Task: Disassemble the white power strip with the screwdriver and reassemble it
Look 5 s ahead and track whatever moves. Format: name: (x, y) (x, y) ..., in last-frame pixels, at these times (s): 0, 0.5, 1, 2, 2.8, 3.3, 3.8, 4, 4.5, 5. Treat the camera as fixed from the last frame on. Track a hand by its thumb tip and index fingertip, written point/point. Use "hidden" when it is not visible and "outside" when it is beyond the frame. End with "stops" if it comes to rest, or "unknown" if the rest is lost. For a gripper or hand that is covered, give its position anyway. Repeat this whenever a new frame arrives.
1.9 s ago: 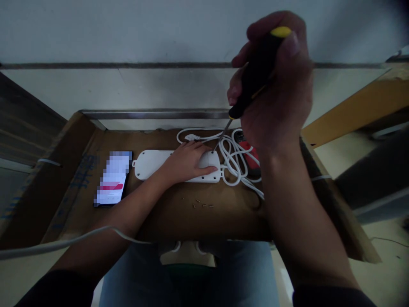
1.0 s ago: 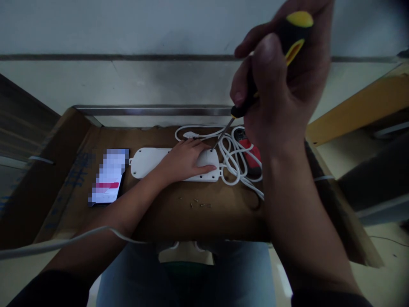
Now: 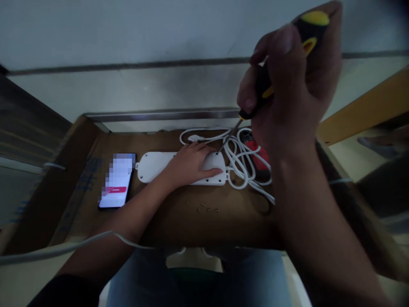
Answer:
black and yellow screwdriver: (262, 88) (262, 89) (264, 81) (271, 87) (264, 93) (265, 91) (265, 89) (263, 84) stops
left hand: (222, 171)/(216, 152) (222, 170)/(217, 151) (201, 140)/(217, 138) (218, 191)/(222, 149) (214, 184)/(220, 146) (216, 184)/(220, 145) (217, 184)/(221, 144) stops
right hand: (257, 19)/(278, 40) (265, 16)/(289, 38) (271, 28)/(294, 48) (268, 28)/(295, 60) (266, 30)/(301, 68) unknown

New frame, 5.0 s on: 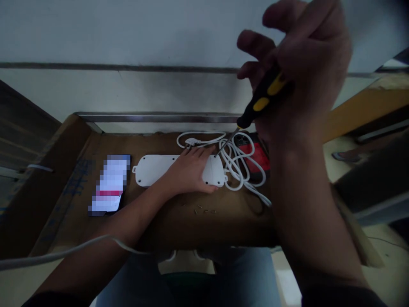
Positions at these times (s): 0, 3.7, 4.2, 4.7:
black and yellow screwdriver: (262, 96) hidden hidden (292, 89)
small metal screw: (183, 205) (212, 163) (213, 163) (208, 158)
left hand: (216, 188)/(218, 147) (207, 170)/(210, 169) (209, 169)/(209, 166) (210, 164)/(209, 162)

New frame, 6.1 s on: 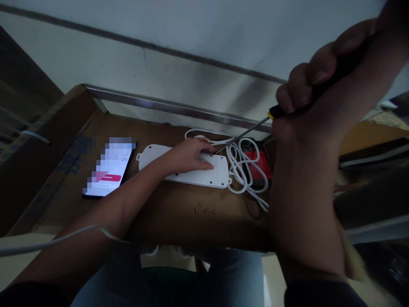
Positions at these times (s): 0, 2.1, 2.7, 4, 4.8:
black and yellow screwdriver: (300, 99) (275, 90) (272, 75) (290, 80) (285, 81)
left hand: (211, 166)/(216, 155) (216, 153)/(213, 152) (222, 169)/(217, 150) (220, 173)/(216, 153) (220, 173)/(215, 153)
right hand: outside/(349, 54) (341, 11)/(287, 34) (313, 3)/(298, 20) outside/(312, 46) outside/(299, 37)

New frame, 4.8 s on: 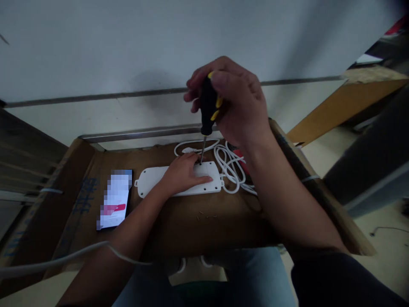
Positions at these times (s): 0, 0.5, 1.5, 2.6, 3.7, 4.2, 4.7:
black and yellow screwdriver: (208, 113) (211, 115) (212, 110) (212, 115) (208, 119) (212, 120) (199, 122)
left hand: (212, 180)/(205, 161) (213, 179)/(204, 161) (213, 179)/(205, 156) (213, 179)/(203, 151) (213, 180)/(203, 155) (213, 179)/(204, 159) (202, 173)/(207, 161)
right hand: (207, 67)/(204, 84) (204, 69)/(211, 90) (216, 67)/(204, 86) (202, 84)/(216, 89) (189, 82)/(215, 98) (197, 65)/(210, 80) (195, 87)/(189, 102)

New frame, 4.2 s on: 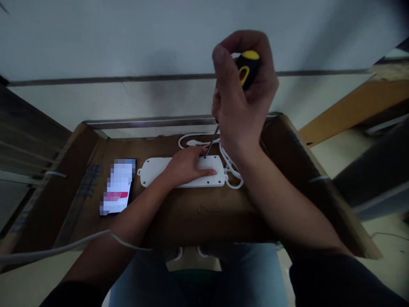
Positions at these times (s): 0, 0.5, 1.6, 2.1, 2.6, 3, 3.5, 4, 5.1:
black and yellow screwdriver: (225, 107) (212, 107) (213, 107) (217, 106) (224, 106) (218, 105) (219, 106) (224, 106) (212, 103)
left hand: (216, 173)/(208, 153) (206, 166)/(211, 154) (195, 156)/(207, 153) (193, 156)/(205, 153) (194, 156)/(206, 154) (194, 156)/(205, 155) (196, 155)/(206, 155) (194, 154)/(204, 156) (202, 156)/(205, 158)
right hand: (215, 40)/(228, 59) (213, 62)/(202, 84) (175, 31)/(200, 70) (206, 57)/(197, 72) (179, 42)/(186, 73) (206, 62)/(200, 65) (165, 23)/(181, 64) (223, 47)/(226, 79) (197, 61)/(192, 66)

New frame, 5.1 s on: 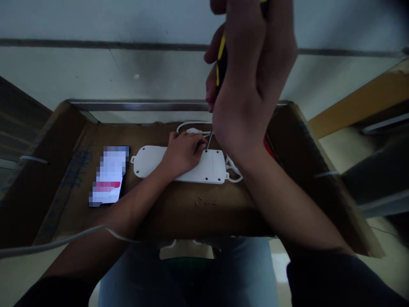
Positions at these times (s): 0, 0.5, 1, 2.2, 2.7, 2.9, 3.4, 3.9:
black and yellow screwdriver: (223, 72) (248, 70) (251, 74) (282, 83) (192, 136) (189, 137) (263, 86) (251, 87)
small metal screw: (200, 199) (200, 199) (200, 199) (200, 199) (200, 199) (201, 201) (213, 173) (208, 170)
left hand: (201, 145)/(205, 147) (210, 173)/(213, 144) (206, 180)/(211, 141) (204, 169)/(209, 137) (199, 153)/(202, 151) (199, 153)/(199, 155) (196, 149)/(206, 142) (196, 149)/(206, 142)
right hand: outside/(200, 11) (232, 19)/(248, 30) outside/(259, 31) unknown

